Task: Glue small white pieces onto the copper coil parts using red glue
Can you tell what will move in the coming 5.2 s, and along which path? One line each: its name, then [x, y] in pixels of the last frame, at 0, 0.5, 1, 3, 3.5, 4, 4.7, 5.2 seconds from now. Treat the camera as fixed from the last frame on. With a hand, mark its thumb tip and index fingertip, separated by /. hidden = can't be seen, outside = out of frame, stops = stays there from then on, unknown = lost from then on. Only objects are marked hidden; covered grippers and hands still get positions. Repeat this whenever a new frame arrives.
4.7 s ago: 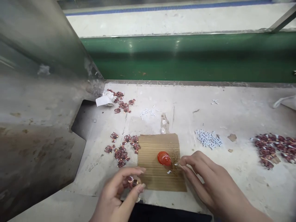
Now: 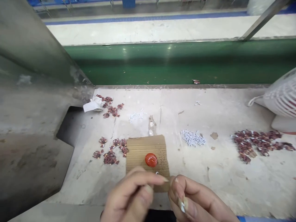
copper coil part: hidden hidden [127, 199] [144, 212] [147, 213] [167, 120] [175, 81] [175, 81]
left hand: [149, 195]/[161, 185] outside/[165, 209] [149, 210]/[151, 190] outside/[122, 215] outside/[127, 211] [114, 187]/[116, 178] [105, 167]/[114, 158] [104, 171]/[120, 171]

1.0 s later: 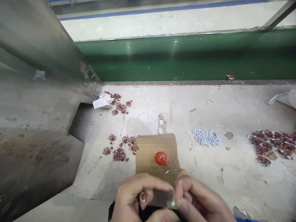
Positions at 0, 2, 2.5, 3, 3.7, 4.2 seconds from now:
copper coil part: [142, 197] [163, 212] [166, 213] [180, 118] [186, 77] [186, 77]
left hand: [170, 211]/[169, 190] outside/[144, 215] outside/[149, 212] [130, 185]/[129, 175] [116, 163]/[124, 155] [115, 168]/[131, 168]

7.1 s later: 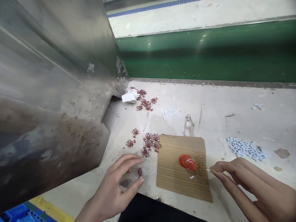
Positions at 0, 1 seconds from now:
left hand: [141, 176]/[147, 161] [142, 172]/[150, 171]

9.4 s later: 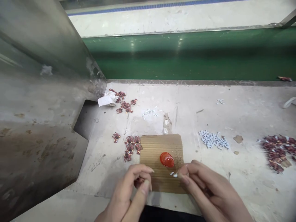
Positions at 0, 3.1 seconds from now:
copper coil part: [139, 183] [179, 206]
small white piece: [175, 176] [189, 213]
left hand: [146, 182]/[154, 175] [185, 221]/[175, 199]
right hand: [180, 172]/[176, 176] [189, 203]/outside

